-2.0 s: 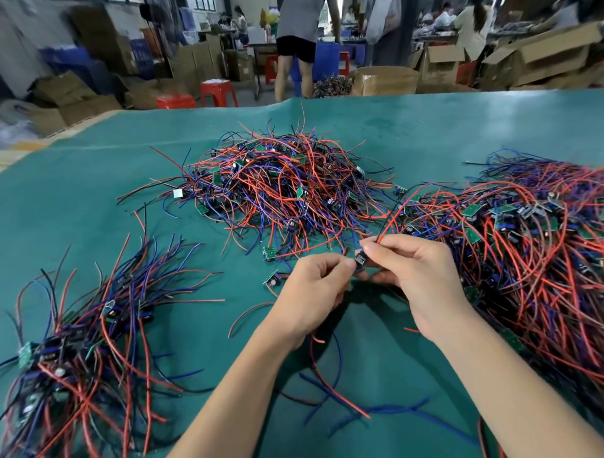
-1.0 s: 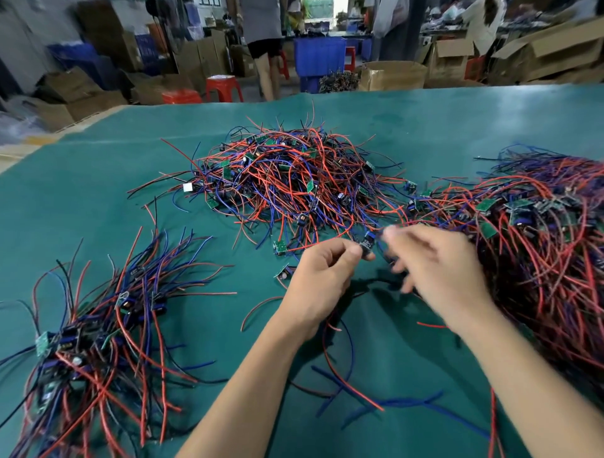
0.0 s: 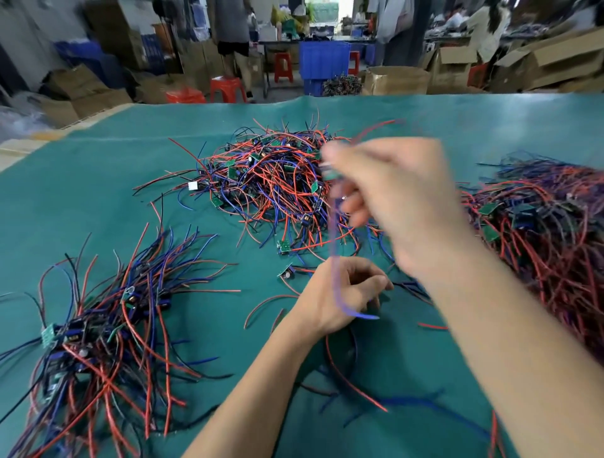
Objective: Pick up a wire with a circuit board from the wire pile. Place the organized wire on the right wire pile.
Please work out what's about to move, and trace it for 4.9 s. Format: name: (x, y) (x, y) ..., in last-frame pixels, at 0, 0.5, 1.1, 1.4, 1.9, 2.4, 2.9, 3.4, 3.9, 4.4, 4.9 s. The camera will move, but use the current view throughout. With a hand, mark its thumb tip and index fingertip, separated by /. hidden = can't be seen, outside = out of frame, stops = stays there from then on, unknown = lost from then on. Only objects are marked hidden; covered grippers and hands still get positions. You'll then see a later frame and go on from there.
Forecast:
small circuit board with red, blue and black wires: (329, 172) (246, 240) stops
small circuit board with red, blue and black wires: (283, 247) (283, 247) (341, 182) (360, 241) (370, 247) (380, 262) hidden hidden hidden hidden hidden
small circuit board with red, blue and black wires: (288, 273) (288, 273) (288, 273) (288, 273) (288, 273) (288, 273) (297, 255) (315, 249) (360, 260) (371, 253) (384, 259)
left hand: (384, 283)/(389, 294) (369, 280)/(378, 291) (366, 267)/(372, 259) (349, 236)/(367, 248) (366, 252)/(380, 279) (374, 255)/(382, 290) (299, 244)/(305, 234) (315, 243)/(324, 236) (369, 264)/(366, 244) (382, 265)/(375, 268) (383, 264)/(386, 273)
right hand: (325, 148)/(327, 181) (324, 237)/(313, 231) (383, 200)/(385, 202) (379, 259)/(377, 263) (383, 243)/(384, 247) (409, 228)/(405, 233) (526, 217)/(556, 176) (403, 258)/(388, 256) (365, 258)/(363, 256) (380, 250)/(387, 247) (393, 235)/(399, 242)

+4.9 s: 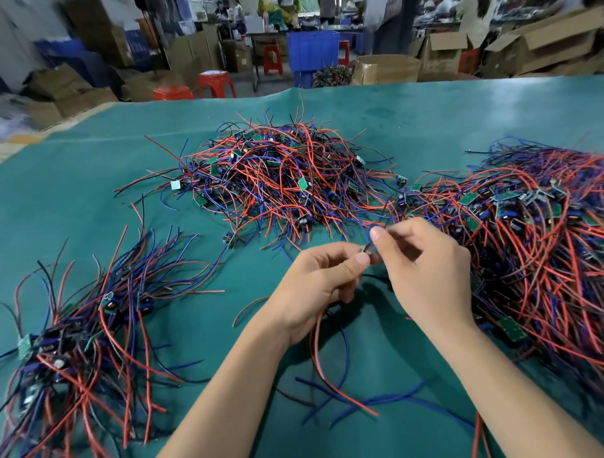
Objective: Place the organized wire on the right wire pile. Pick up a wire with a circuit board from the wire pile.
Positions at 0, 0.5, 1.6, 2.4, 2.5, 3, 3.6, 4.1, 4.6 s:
small circuit board with red, blue and black wires: (368, 253) (369, 256) (357, 246) (451, 210) (518, 189) hidden hidden hidden hidden
small circuit board with red, blue and black wires: (303, 221) (303, 221) (303, 221) (303, 221) (303, 221) (303, 221) (303, 221) (301, 219) (345, 201)
left hand: (366, 258)/(371, 268) (374, 265)/(374, 281) (354, 253)/(371, 254) (373, 271)/(377, 284) (360, 272)/(360, 285) (299, 258)/(296, 244) (293, 238)/(300, 227) (308, 260)/(305, 258) (319, 239)/(326, 232)
right hand: (376, 228)/(384, 235) (365, 246)/(374, 223) (357, 245)/(347, 248) (463, 190)/(457, 192) (534, 164)/(518, 179) (419, 228)/(415, 216) (359, 267)/(350, 265) (305, 217)/(292, 207) (345, 198)/(341, 203)

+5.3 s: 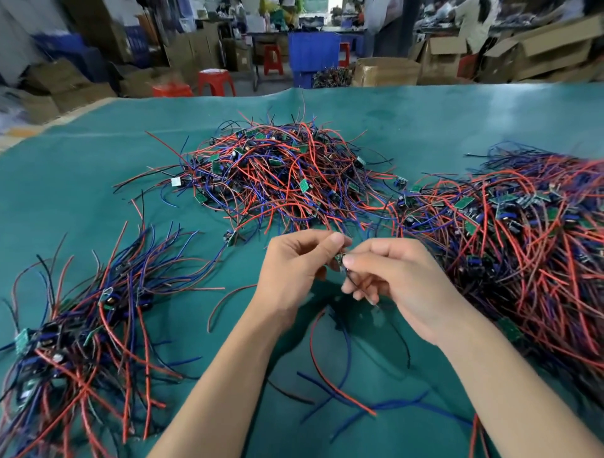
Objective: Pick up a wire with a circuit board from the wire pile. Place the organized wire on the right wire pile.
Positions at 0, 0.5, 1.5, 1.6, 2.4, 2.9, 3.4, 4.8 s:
small circuit board with red, blue and black wires: (342, 259) (364, 240) (345, 258) (338, 253) hidden hidden hidden hidden
green circuit board with red and blue wires: (304, 186) (304, 186) (304, 186) (304, 186) (304, 186) (301, 184) (350, 176) (358, 253)
left hand: (341, 238)/(350, 247) (337, 241)/(348, 247) (340, 249)/(354, 250) (332, 244)/(347, 243) (360, 255)/(360, 253) (342, 262)/(355, 260) (337, 254)/(348, 247) (360, 241)/(369, 262)
right hand: (343, 262)/(345, 274) (362, 242)/(366, 251) (351, 295)/(343, 253) (354, 302)/(343, 256) (426, 225)/(427, 200) (309, 187)/(293, 182) (348, 185)/(345, 167) (359, 240)/(351, 246)

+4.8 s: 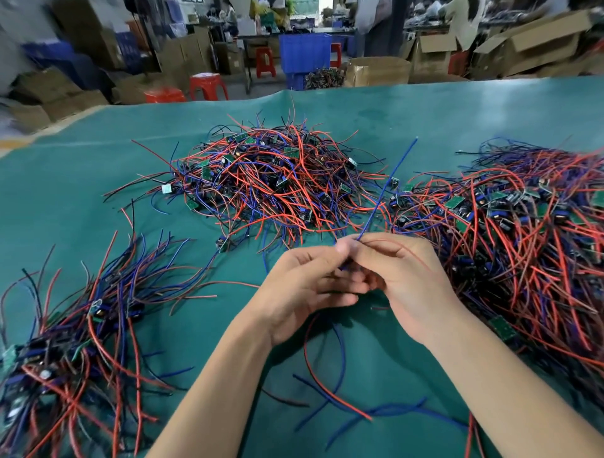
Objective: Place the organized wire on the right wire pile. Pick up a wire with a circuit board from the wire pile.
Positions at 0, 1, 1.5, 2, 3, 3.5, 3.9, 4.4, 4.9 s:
green circuit board with red and blue wires: (347, 257) (329, 235) (357, 238) hidden hidden hidden hidden hidden hidden
small circuit board with red, blue and black wires: hidden hidden hidden hidden (342, 191) (334, 245) (353, 270) (351, 271) (337, 245)
left hand: (350, 244)/(360, 265) (327, 239)/(344, 240) (346, 252)/(354, 258) (329, 250)/(340, 258) (321, 259)/(333, 256) (333, 249)/(349, 252) (353, 268)/(358, 284) (353, 270)/(352, 283) (341, 260)/(342, 241)
right hand: (349, 243)/(342, 250) (346, 241)/(341, 243) (348, 244)/(353, 243) (494, 191)/(502, 175) (341, 201)/(335, 188) (335, 258)/(338, 242) (350, 240)/(349, 245) (556, 169)/(551, 170) (343, 246)/(343, 243)

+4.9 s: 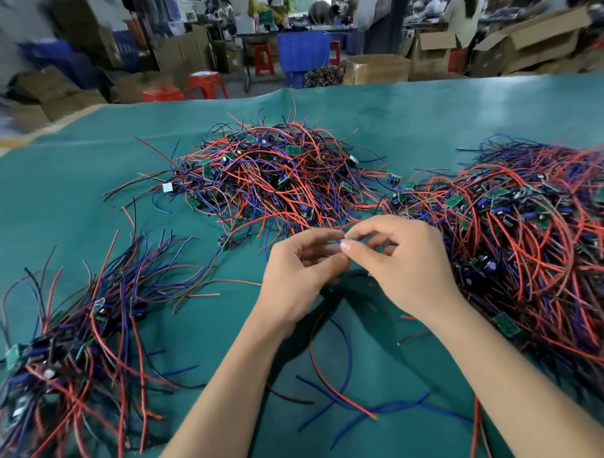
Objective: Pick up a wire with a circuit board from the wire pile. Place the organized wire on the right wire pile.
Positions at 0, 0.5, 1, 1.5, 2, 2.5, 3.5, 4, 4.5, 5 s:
small circuit board with red, blue and black wires: (311, 214) (311, 214) (305, 215) (324, 219) (361, 230) (357, 255) (351, 247) (353, 245) (347, 234) (416, 197)
left hand: (344, 257)/(345, 239) (304, 264)/(296, 237) (307, 265)/(298, 237) (320, 245)/(322, 233) (332, 232)/(341, 242) (357, 267)/(358, 251) (348, 254)/(354, 256) (350, 252)/(352, 254) (345, 251)/(341, 240) (366, 274)/(371, 287)
right hand: (346, 244)/(346, 240) (433, 204)/(424, 192) (304, 223)/(301, 208) (314, 220)/(334, 219) (369, 222)/(360, 222) (354, 240)/(354, 234) (356, 241)/(358, 245) (420, 201)/(424, 207) (340, 243)/(342, 245) (409, 196)/(406, 201)

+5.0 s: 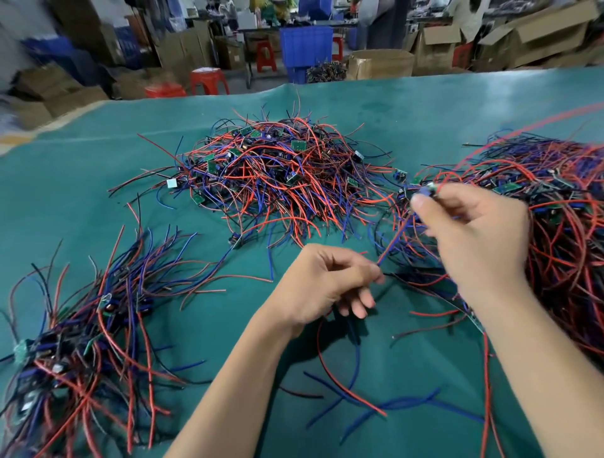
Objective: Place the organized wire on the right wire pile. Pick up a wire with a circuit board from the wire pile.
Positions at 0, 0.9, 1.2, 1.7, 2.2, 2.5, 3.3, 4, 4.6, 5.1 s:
small circuit board with red, blue and black wires: (235, 240) (235, 240) (235, 240) (320, 193) (366, 257) (352, 258) (379, 259) (369, 244) (508, 170) hidden
left hand: (374, 270)/(379, 283) (367, 274)/(375, 279) (348, 276)/(361, 269) (356, 250)/(367, 254) (370, 261)/(376, 261) (357, 250)/(362, 246) (376, 264)/(383, 286) (359, 256)/(377, 265) (370, 260)/(384, 279) (363, 264)/(373, 267)
right hand: (419, 191)/(416, 196) (414, 123)/(414, 147) (263, 230)/(253, 218) (354, 182)/(346, 178) (387, 236)/(375, 223) (372, 235)/(384, 234) (386, 220)/(385, 236) (356, 247)/(355, 244) (498, 156)/(487, 174) unknown

